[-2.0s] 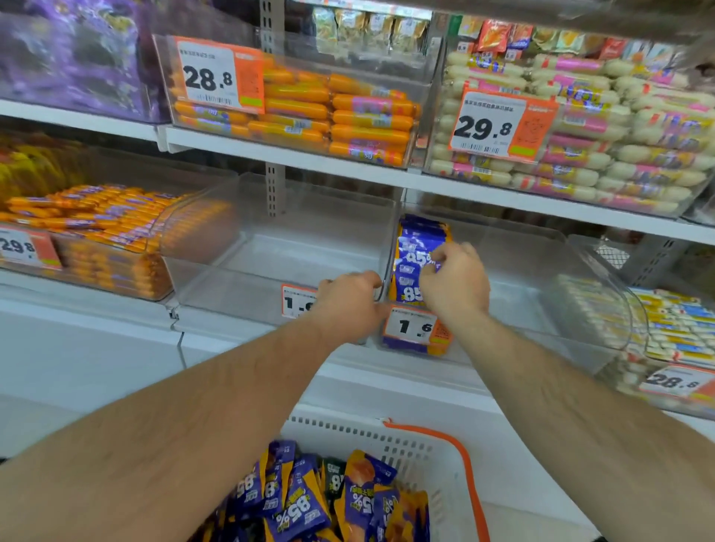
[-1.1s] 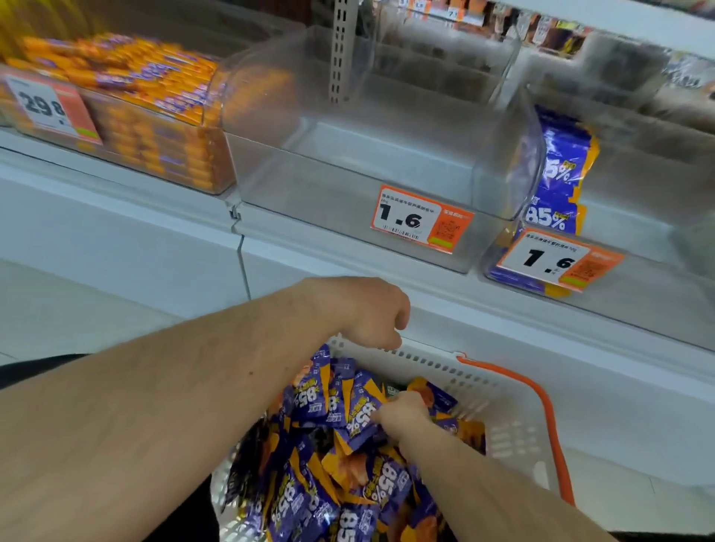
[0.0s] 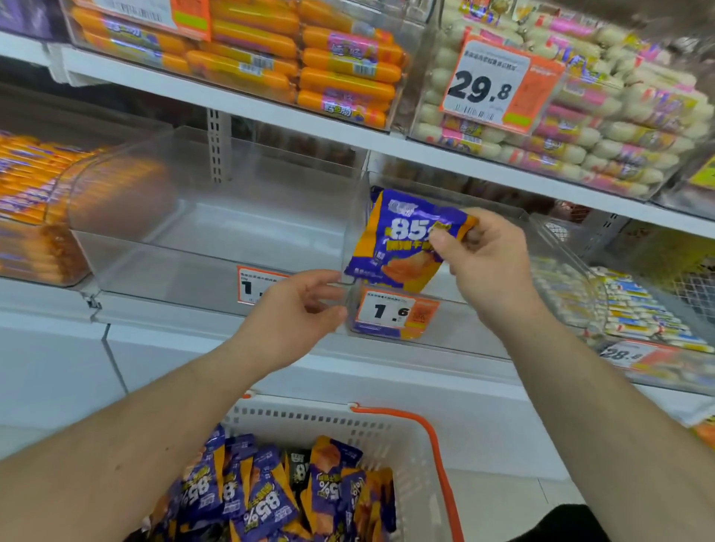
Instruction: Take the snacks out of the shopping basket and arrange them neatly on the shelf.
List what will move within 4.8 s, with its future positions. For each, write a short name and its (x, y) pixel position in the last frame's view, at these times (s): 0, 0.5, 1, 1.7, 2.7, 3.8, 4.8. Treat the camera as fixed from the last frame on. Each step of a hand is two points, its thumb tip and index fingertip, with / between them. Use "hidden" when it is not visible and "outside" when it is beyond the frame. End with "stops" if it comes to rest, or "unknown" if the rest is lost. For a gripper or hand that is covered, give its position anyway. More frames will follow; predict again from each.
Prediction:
purple and orange snack packet: (404, 240) (394, 278) (391, 279) (391, 279) (391, 279) hidden hidden
purple and orange snack packet: (326, 486) (326, 486) (326, 486) (326, 485) (323, 365) (394, 276) (395, 277)
left hand: (341, 309)/(348, 282) (340, 323)/(343, 292) (334, 354)/(335, 318) (309, 435)/(312, 401) (311, 348)/(319, 336) (343, 341)/(342, 333) (303, 451)/(304, 418)
right hand: (433, 240)/(432, 231) (408, 276)/(413, 275) (417, 255)/(417, 247) (351, 491)/(334, 467) (361, 336)/(362, 343) (419, 276)/(433, 293) (366, 512)/(356, 500)

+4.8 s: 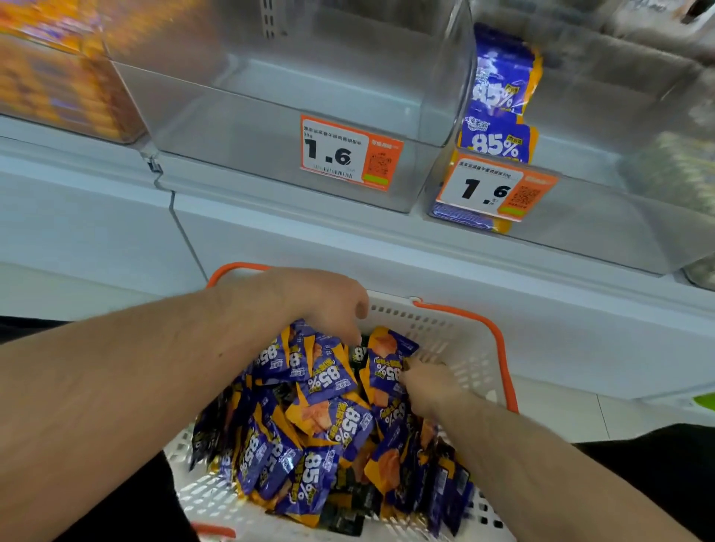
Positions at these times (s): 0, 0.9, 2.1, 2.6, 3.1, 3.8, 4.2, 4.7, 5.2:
purple and orange snack packet: (385, 370) (407, 244) (494, 153) (497, 145) (497, 145) (497, 145) (497, 145) (497, 145) hidden
purple and orange snack packet: hidden (390, 372) (390, 372) (390, 372) (385, 377) (384, 320) (364, 252) (388, 254) (570, 59)
left hand: (367, 333)/(367, 305) (387, 229)/(397, 206) (413, 247)/(406, 224) (375, 321)/(371, 291) (364, 338)/(364, 305) (372, 310)/(368, 257) (339, 249)/(339, 231) (401, 229)/(398, 201) (412, 174)/(401, 144)
right hand: (419, 395)/(409, 384) (436, 257)/(445, 260) (540, 150)/(547, 181) (379, 299)/(377, 301) (400, 428)/(387, 421) (410, 292)/(402, 292) (407, 264)/(393, 249) (395, 246)/(400, 228) (591, 72)/(605, 47)

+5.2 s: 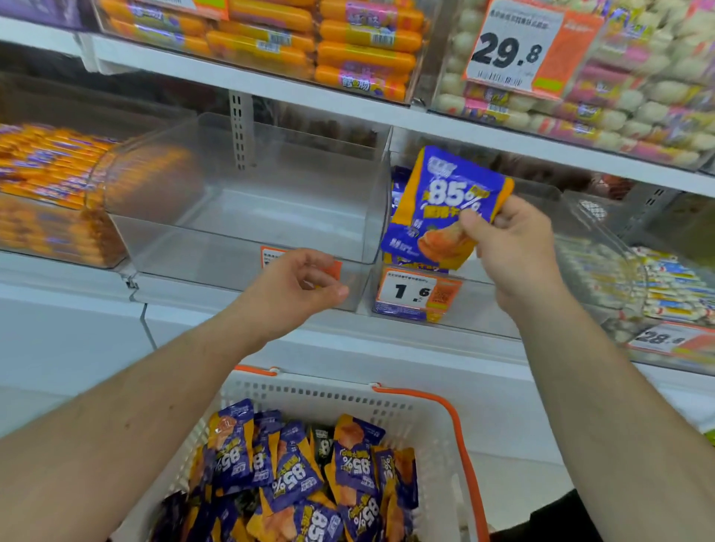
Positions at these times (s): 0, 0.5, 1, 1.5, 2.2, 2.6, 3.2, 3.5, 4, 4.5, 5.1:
purple and orange snack packet: (446, 209) (417, 253) (420, 255) (420, 255) (420, 255) (420, 255) (420, 255) hidden hidden hidden hidden
purple and orange snack packet: (304, 523) (304, 523) (304, 523) (286, 528) (346, 434) (352, 338) (479, 196) (421, 252) (416, 256) stops
purple and orange snack packet: hidden hidden hidden hidden (302, 522) (302, 522) (302, 522) (302, 522) (302, 522) (277, 516) (292, 473)
left hand: (349, 288)/(339, 264) (355, 320)/(348, 298) (336, 372)/(333, 353) (311, 417)/(313, 388) (332, 421)/(315, 409) (343, 350)/(347, 338) (355, 320)/(348, 299) (357, 336)/(350, 315) (342, 389)/(337, 365) (318, 426)/(318, 388) (326, 418)/(321, 387)
right hand: (462, 216)/(463, 205) (448, 259)/(452, 269) (366, 318)/(366, 316) outside (345, 399)/(335, 381) (375, 312)/(378, 302) (497, 204)/(496, 195) (446, 251)/(443, 262) (419, 273)/(423, 255) (289, 525)/(317, 503) (324, 472)/(328, 478)

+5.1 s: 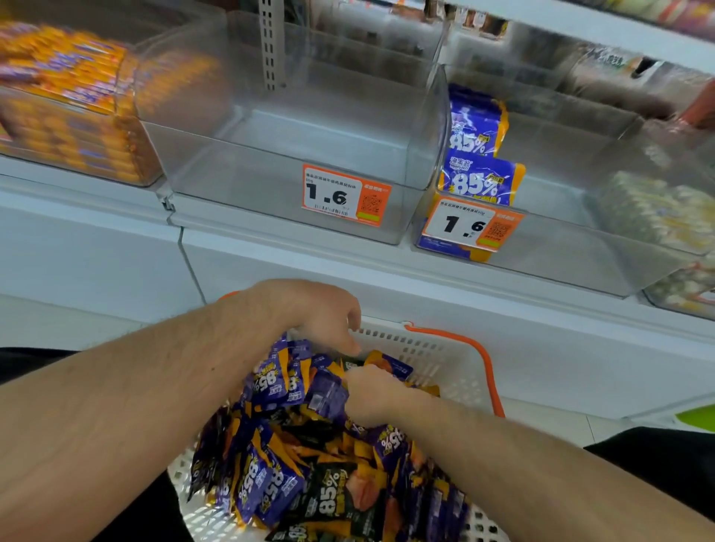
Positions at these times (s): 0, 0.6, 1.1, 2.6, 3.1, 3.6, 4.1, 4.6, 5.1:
purple and orange snack packet: (331, 396) (390, 297) (405, 269) (478, 186) stops
purple and orange snack packet: (327, 390) (327, 390) (327, 390) (327, 390) (327, 390) (329, 386) (347, 374) (399, 311) (433, 234)
left hand: (366, 347)/(359, 320) (408, 273)/(397, 295) (397, 271)/(401, 256) (409, 280)/(406, 265) (356, 357)/(354, 326) (360, 349)/(358, 316) (350, 352)/(353, 319) (388, 312)/(385, 287) (415, 250)/(421, 236)
right hand: (357, 399)/(361, 404) (393, 301)/(380, 296) (416, 284)/(461, 291) (492, 187)/(513, 183) (356, 383)/(365, 384) (318, 409)/(317, 436) (363, 377)/(376, 367) (437, 285)/(450, 280) (463, 190)/(467, 206)

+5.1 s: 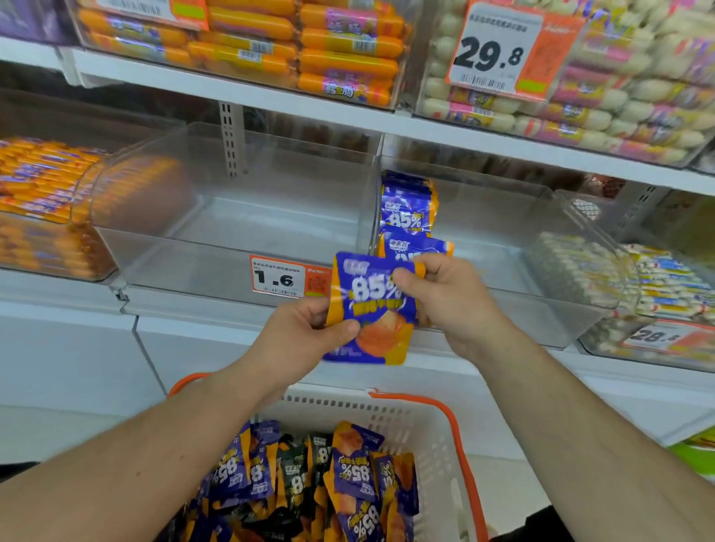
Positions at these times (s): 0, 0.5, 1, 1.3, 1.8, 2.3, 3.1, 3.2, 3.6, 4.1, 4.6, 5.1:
purple and orange snack packet: (373, 308) (419, 254) (413, 264) (413, 264) (413, 264) (413, 264) (413, 264) (413, 264) hidden hidden hidden hidden
purple and orange snack packet: (352, 467) (352, 467) (352, 467) (352, 467) (347, 456) (315, 455) (347, 344) (351, 341) (392, 269) (436, 236) (410, 263) (414, 264)
left hand: (356, 326)/(360, 313) (358, 346)/(355, 327) (346, 379)/(346, 358) (329, 415)/(335, 393) (331, 427)/(336, 399) (333, 421)/(336, 391) (347, 376)/(351, 363) (347, 376)/(350, 367) (379, 306)/(383, 294) (414, 253)/(385, 195) (374, 316)/(352, 254) (331, 409)/(336, 375)
right hand: (393, 270)/(398, 283) (443, 238)/(444, 250) (426, 261)/(430, 251) (341, 411)/(340, 419) (315, 496)/(349, 459) (334, 437)/(333, 444) (363, 306)/(373, 310) (371, 307)/(378, 319) (419, 237)/(423, 252) (460, 213)/(467, 225) (438, 252)/(444, 277) (356, 321)/(357, 320)

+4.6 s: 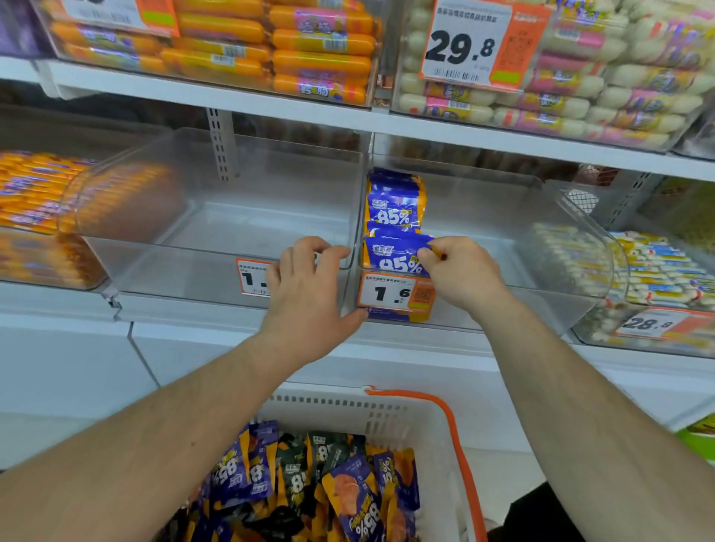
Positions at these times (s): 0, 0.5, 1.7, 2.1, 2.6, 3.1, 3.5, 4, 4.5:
purple and orange snack packet: (354, 502) (354, 502) (334, 436) (327, 337) (330, 342) (436, 221) (407, 250) (416, 247) (395, 256)
left hand: (363, 314)/(338, 253) (322, 408)/(328, 374) (297, 411)/(293, 372) (304, 376)/(295, 371) (326, 322)/(319, 317) (338, 306)/(336, 292) (346, 317)/(342, 306) (356, 330)/(355, 314) (360, 335)/(360, 321)
right hand: (425, 248)/(432, 273) (343, 319)/(345, 319) (353, 391)/(350, 389) (377, 321)/(377, 320) (359, 321)/(362, 306) (466, 209)/(474, 202) (427, 239)/(431, 232) (438, 239)/(439, 231) (413, 259)/(415, 255)

